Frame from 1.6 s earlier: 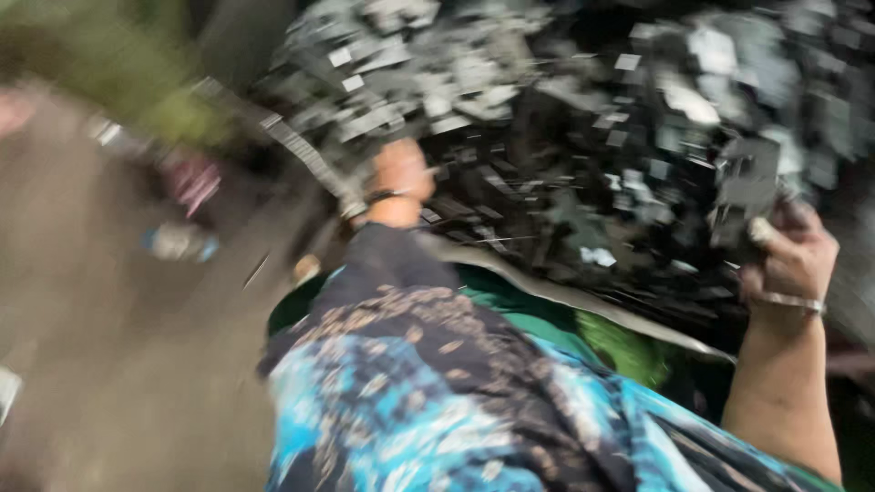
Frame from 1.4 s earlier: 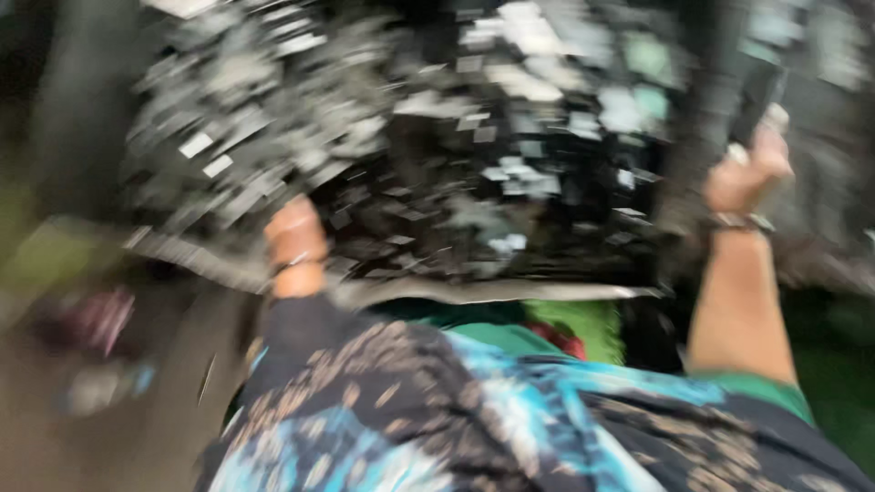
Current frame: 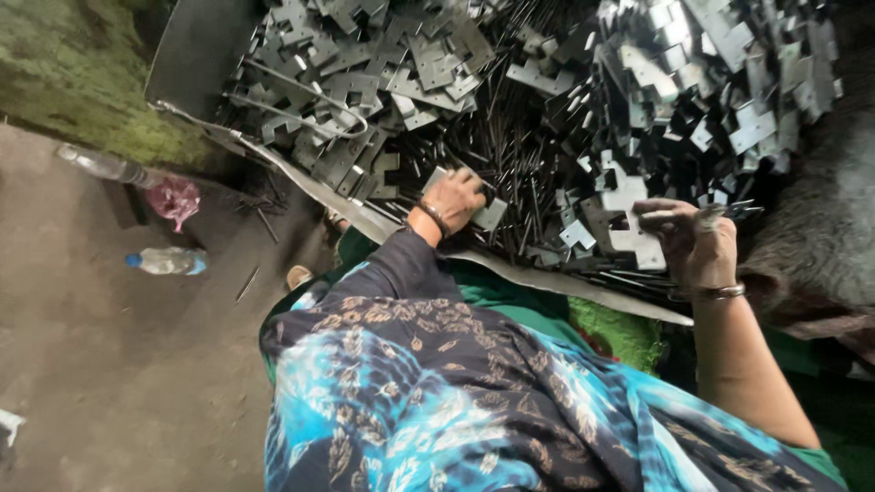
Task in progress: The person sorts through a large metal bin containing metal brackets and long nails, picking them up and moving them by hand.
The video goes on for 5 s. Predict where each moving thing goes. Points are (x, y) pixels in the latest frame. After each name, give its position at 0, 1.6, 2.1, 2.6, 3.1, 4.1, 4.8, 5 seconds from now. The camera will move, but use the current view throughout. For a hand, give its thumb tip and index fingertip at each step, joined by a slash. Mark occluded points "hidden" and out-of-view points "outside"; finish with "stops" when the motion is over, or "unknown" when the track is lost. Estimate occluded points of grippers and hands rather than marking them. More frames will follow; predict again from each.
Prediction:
U-shaped metal tongs: (304, 107) hidden hidden hidden hidden (550, 116) (540, 198) (550, 209)
left hand: (468, 207)/(480, 199) (339, 222)/(347, 209) (344, 252)/(348, 241) (314, 303)/(311, 284) (319, 300)/(318, 279) (315, 227)/(313, 216) (458, 193)/(431, 135) (457, 192)/(433, 143)
right hand: (676, 210)/(649, 216) (744, 156)/(753, 137) (404, 125)/(388, 95) (426, 93)/(397, 55) (408, 79)/(410, 45) (552, 166)/(592, 122) (572, 240)/(574, 186) (599, 256)/(594, 211)

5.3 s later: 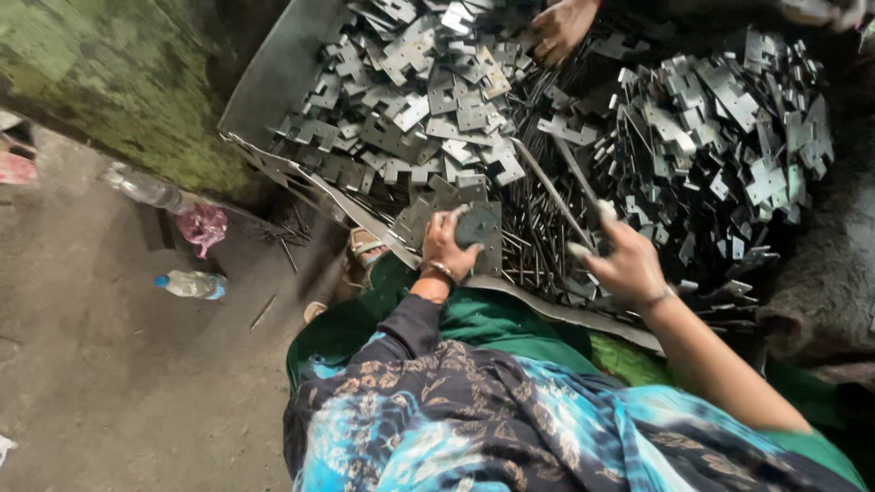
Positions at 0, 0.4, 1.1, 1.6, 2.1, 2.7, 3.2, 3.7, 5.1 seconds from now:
U-shaped metal tongs: (563, 191) (469, 100) (500, 168) (399, 178) stops
steel hinge leaf: (476, 227) (470, 244) (470, 259) (429, 254) (518, 204) (538, 279) (518, 235) (545, 232) hidden
steel hinge leaf: hidden hidden hidden hidden hidden hidden (640, 256) (562, 270) hidden
left hand: (479, 247)/(463, 211) (481, 251)/(478, 238) (487, 265)/(470, 252) (423, 268)/(392, 221) (527, 234)/(537, 221) (544, 282)/(542, 283) (535, 223)/(545, 227) (559, 232)/(569, 243) (532, 197)/(540, 188)
right hand: (573, 252)/(599, 213) (484, 139)/(497, 115) (538, 238)/(541, 191) (596, 222)/(600, 178) (617, 286)/(621, 243) (588, 273)/(595, 275) (670, 260)/(672, 252) (571, 297)/(564, 262) (600, 274)/(594, 256)

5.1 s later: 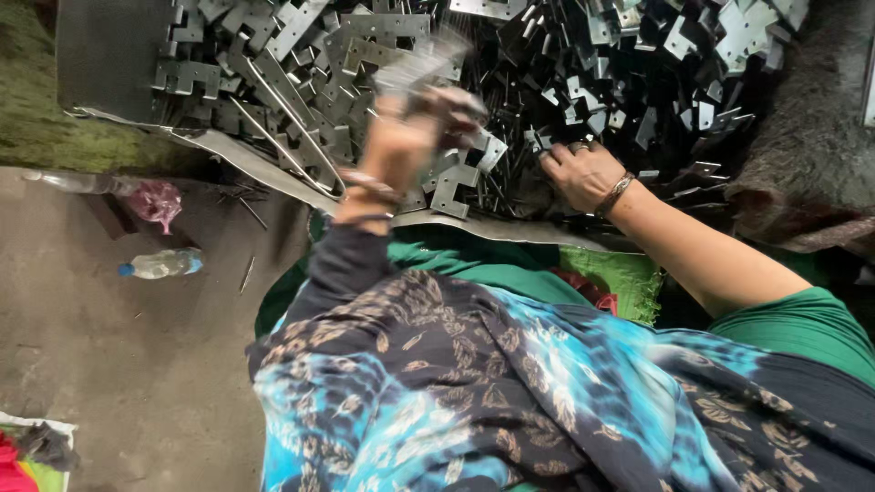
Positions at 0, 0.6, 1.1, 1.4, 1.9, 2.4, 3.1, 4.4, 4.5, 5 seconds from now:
steel hinge leaf: (421, 66) (510, 191) (387, 156) (403, 165) (487, 155) (632, 127) outside hidden hidden hidden
steel hinge leaf: hidden hidden hidden (602, 143) (511, 186) (651, 149) outside hidden hidden hidden
steel hinge leaf: hidden hidden hidden hidden hidden hidden (469, 132) (631, 122) (854, 30) outside
left hand: (449, 115)/(458, 100) (516, 201)/(525, 196) (399, 131)/(408, 122) (418, 142)/(425, 131) (489, 145)/(514, 149) (455, 163)/(451, 123) (466, 153)/(477, 131) (567, 178)/(555, 133) (508, 165)/(505, 132) (474, 137)/(484, 134)
right hand: (562, 179)/(553, 160) (556, 191)/(544, 154) (521, 188)/(517, 171) (619, 148)/(628, 116) (534, 218)/(518, 184) outside (539, 165)/(557, 150) (662, 145)/(657, 118) (798, 86)/(805, 69) (565, 162)/(567, 127)

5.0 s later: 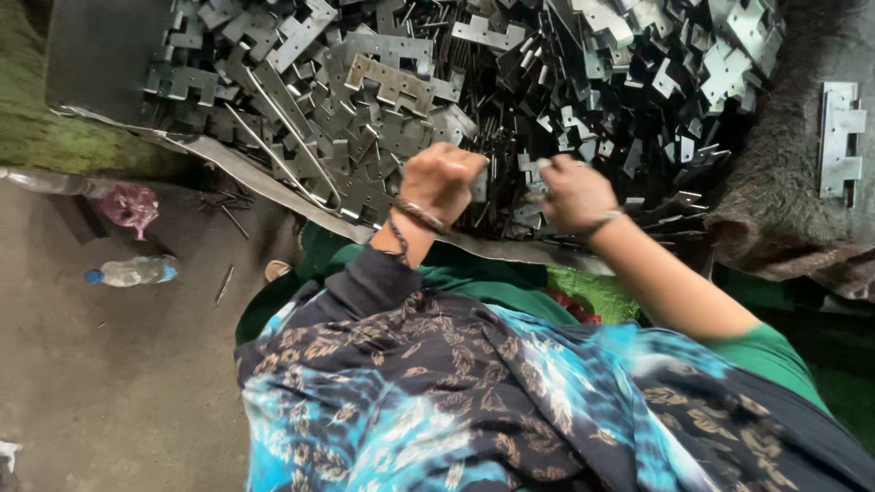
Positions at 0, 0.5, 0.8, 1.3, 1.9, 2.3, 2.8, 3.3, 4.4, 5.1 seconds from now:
steel hinge leaf: (472, 178) (363, 109) (494, 207) (487, 193) (377, 150) (462, 172) (678, 120) (865, 130) hidden hidden
steel hinge leaf: hidden (541, 173) (585, 194) (564, 209) (535, 144) (490, 189) (681, 144) (867, 138) hidden hidden
steel hinge leaf: hidden hidden hidden hidden hidden hidden hidden hidden (472, 169) (289, 142)
steel hinge leaf: hidden hidden hidden hidden hidden hidden hidden hidden (575, 147) (524, 178)
left hand: (464, 166)/(474, 164) (402, 147)/(393, 102) (498, 211)/(503, 208) (500, 197)/(499, 195) (366, 113)/(387, 110) (437, 150)/(475, 153) (488, 203)/(493, 153) (472, 174)/(470, 163) (464, 153)/(476, 142) (352, 178)/(321, 111)
right hand: (546, 195)/(549, 164) (540, 187)/(548, 174) (600, 205)/(595, 175) (599, 222)/(592, 214) (570, 170)/(550, 141) (515, 202)/(502, 164) (700, 171)/(682, 120) (832, 161)/(866, 132) (572, 172)/(560, 147) (531, 202)/(526, 174)

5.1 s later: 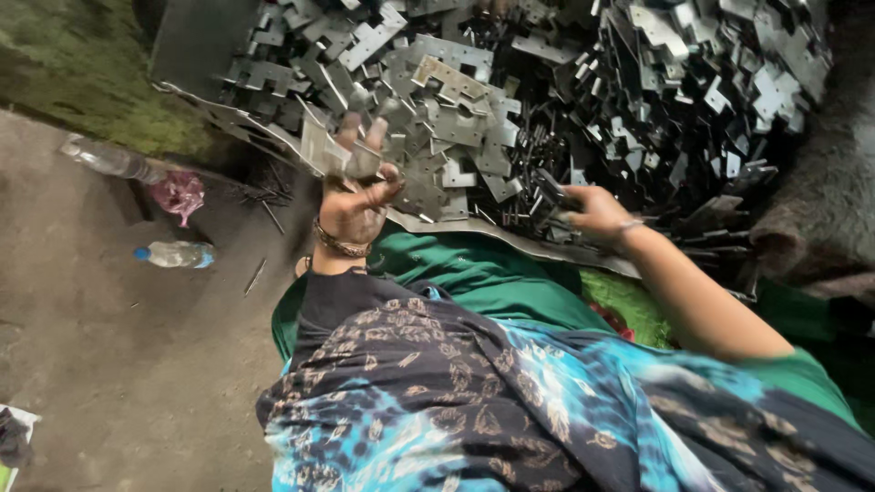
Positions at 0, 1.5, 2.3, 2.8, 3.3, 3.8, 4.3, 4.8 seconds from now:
steel hinge leaf: (342, 150) outside outside outside hidden hidden hidden hidden
steel hinge leaf: hidden (478, 98) (514, 196) (541, 198) outside outside outside outside
steel hinge leaf: hidden hidden (658, 198) (552, 213) outside outside outside outside
steel hinge leaf: hidden hidden hidden hidden hidden (412, 116) (474, 123) (454, 115)
steel hinge leaf: hidden hidden hidden hidden hidden hidden (785, 125) (639, 208)
left hand: (389, 185)/(365, 121) (445, 108)/(454, 102) (508, 201)/(508, 203) (519, 167)/(549, 164) (480, 161)/(464, 115) (416, 95)/(416, 87) (476, 145)/(486, 132) (491, 153)/(485, 67)
right hand: (559, 218)/(555, 190) (615, 77)/(654, 21) (723, 184)/(724, 171) (570, 234)/(564, 196) outside (843, 168)/outside (798, 145)/(792, 128) (659, 242)/(661, 222)

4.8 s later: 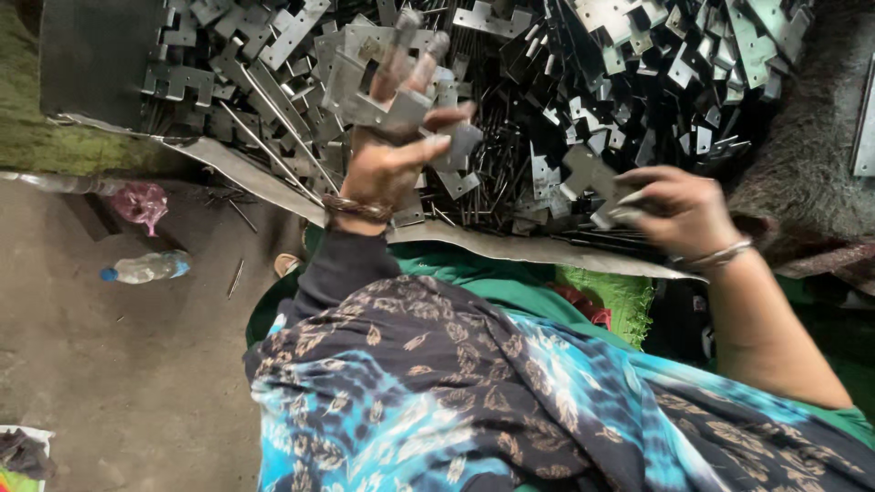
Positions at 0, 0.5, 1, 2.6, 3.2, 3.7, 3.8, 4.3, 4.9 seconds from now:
steel hinge leaf: (390, 109) (494, 190) (477, 179) hidden hidden hidden hidden hidden hidden
steel hinge leaf: (599, 180) (584, 216) (609, 143) hidden hidden hidden hidden hidden hidden
steel hinge leaf: hidden hidden hidden (358, 114) (447, 192) (461, 188) (464, 185) (451, 208) (405, 146)
steel hinge leaf: hidden hidden hidden hidden (521, 182) (533, 209) (542, 212) (558, 195) (565, 148)
left hand: (435, 145)/(414, 55) (505, 187)/(520, 150) (486, 161)/(498, 163) (401, 123)/(399, 116) (457, 193)/(458, 190) (444, 212)/(465, 193) (446, 203)/(465, 188) (442, 211)/(457, 204) (411, 130)/(426, 126)
right hand: (622, 213)/(622, 192) (602, 228)/(600, 199) (618, 185)/(619, 150) (547, 137)/(560, 113) (521, 180)/(541, 151) (567, 212)/(550, 190) (579, 218)/(558, 195) (590, 214)/(573, 193) (584, 172)/(571, 152)

